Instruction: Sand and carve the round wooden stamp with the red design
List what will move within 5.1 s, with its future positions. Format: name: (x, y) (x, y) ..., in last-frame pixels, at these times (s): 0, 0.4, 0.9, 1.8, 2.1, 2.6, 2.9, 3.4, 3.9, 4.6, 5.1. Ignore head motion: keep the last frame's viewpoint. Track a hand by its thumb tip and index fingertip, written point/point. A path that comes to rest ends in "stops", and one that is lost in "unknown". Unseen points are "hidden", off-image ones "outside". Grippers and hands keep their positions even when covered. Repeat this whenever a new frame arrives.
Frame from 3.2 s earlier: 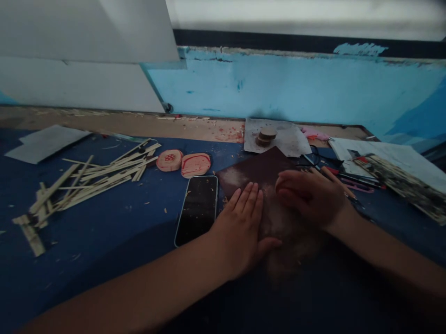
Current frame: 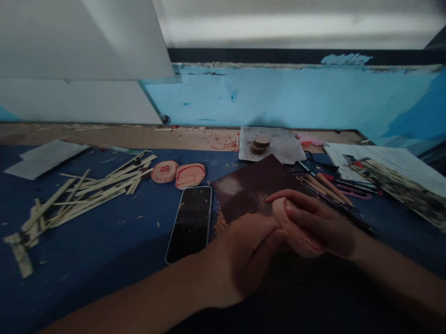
round wooden stamp with red design: (297, 226) (293, 225) (294, 208) (285, 204) (285, 204) (280, 220) (282, 217) (282, 222) (289, 206) (290, 206) (285, 217)
left hand: (287, 235)/(302, 252) (304, 262)/(290, 249) (280, 238)/(286, 233) (284, 261)/(263, 207) (284, 260)/(263, 207) (285, 261)/(264, 208) stops
right hand: (283, 211)/(268, 202) (282, 212)/(268, 198) (281, 218)/(283, 190) (275, 207)/(273, 190) (275, 209)/(273, 190) (275, 212)/(270, 194) (276, 212)/(272, 194) (278, 213)/(272, 196) (277, 210)/(272, 194) (277, 214)/(272, 197) (276, 217)/(269, 201)

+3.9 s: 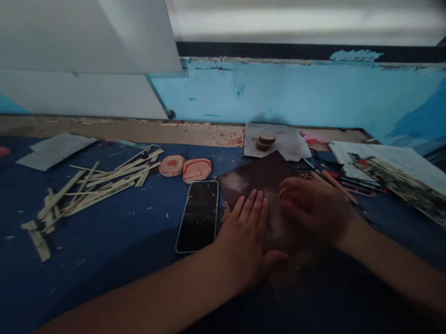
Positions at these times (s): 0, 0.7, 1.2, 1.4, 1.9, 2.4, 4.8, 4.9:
round wooden stamp with red design: (295, 201) (295, 201) (290, 212) (287, 218) (299, 212) (298, 215) (294, 218) (294, 218)
right hand: (282, 205)/(278, 189) (282, 209)/(277, 192) (281, 212)/(274, 196) (281, 210)/(276, 193) (283, 204)/(279, 191) (281, 208)/(278, 194) (281, 217)/(275, 199) (281, 218)/(275, 199)

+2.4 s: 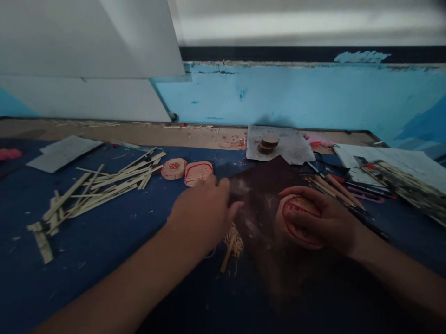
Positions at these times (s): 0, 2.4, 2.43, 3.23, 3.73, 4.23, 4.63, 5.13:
left hand: (239, 206)/(226, 191) (206, 231)/(207, 171) (206, 231)/(207, 171) unknown
right hand: (284, 213)/(280, 198) (284, 223)/(277, 203) (284, 223)/(277, 204) (286, 222)/(278, 204) (284, 225)/(276, 205) (283, 230)/(276, 209) stops

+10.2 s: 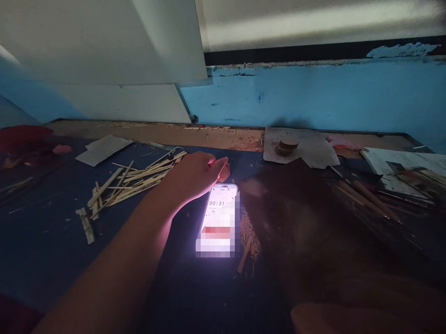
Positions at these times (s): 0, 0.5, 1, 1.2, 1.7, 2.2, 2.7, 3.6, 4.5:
round wooden stamp with red design: hidden hidden (326, 214) (322, 212) (315, 219) (319, 209) (325, 204) (316, 204) (304, 214)
left hand: (230, 160)/(216, 184) (231, 160)/(216, 183) (287, 222)/(279, 227) (313, 285)/(309, 271) (315, 292)/(321, 256) (320, 303)/(320, 271) (316, 278)/(328, 262) (321, 306)/(323, 273) (318, 297)/(330, 268)

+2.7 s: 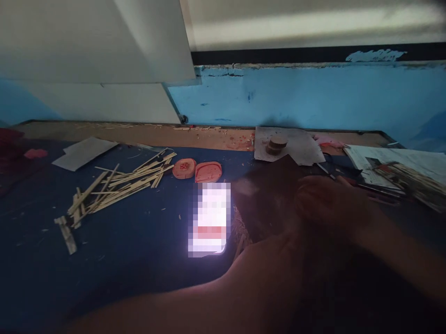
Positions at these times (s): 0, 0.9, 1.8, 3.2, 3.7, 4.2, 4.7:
round wooden stamp with red design: (313, 200) (305, 200) (294, 211) (307, 197) (304, 203) (306, 206) (309, 211)
left hand: (306, 270)/(317, 255) (311, 296)/(312, 266) (308, 288)/(318, 261) (308, 294)/(306, 251) (311, 284)/(285, 224) (309, 286)/(278, 223) (298, 273)/(270, 213)
right hand: (301, 202)/(295, 191) (292, 197)/(287, 188) (290, 198)/(284, 187) (299, 190)/(294, 180) (294, 197)/(289, 189) unknown

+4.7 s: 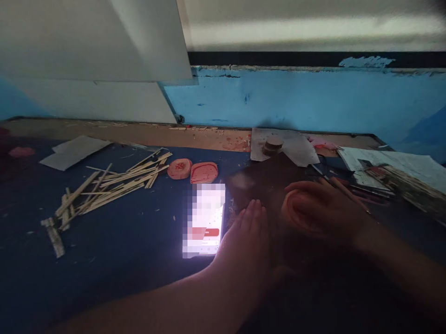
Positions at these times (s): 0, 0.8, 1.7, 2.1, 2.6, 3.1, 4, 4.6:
round wooden stamp with red design: (302, 210) (292, 218) (280, 206) (275, 201) (275, 203) (263, 191) (273, 199) (279, 188)
left hand: (292, 272)/(265, 212) (291, 267)/(264, 213) (315, 328)/(295, 237) (312, 321)/(297, 247) outside/(297, 243) outside/(300, 245) outside/(293, 257) (302, 291)/(298, 260)
right hand: (292, 198)/(286, 194) (285, 211)/(277, 206) unknown

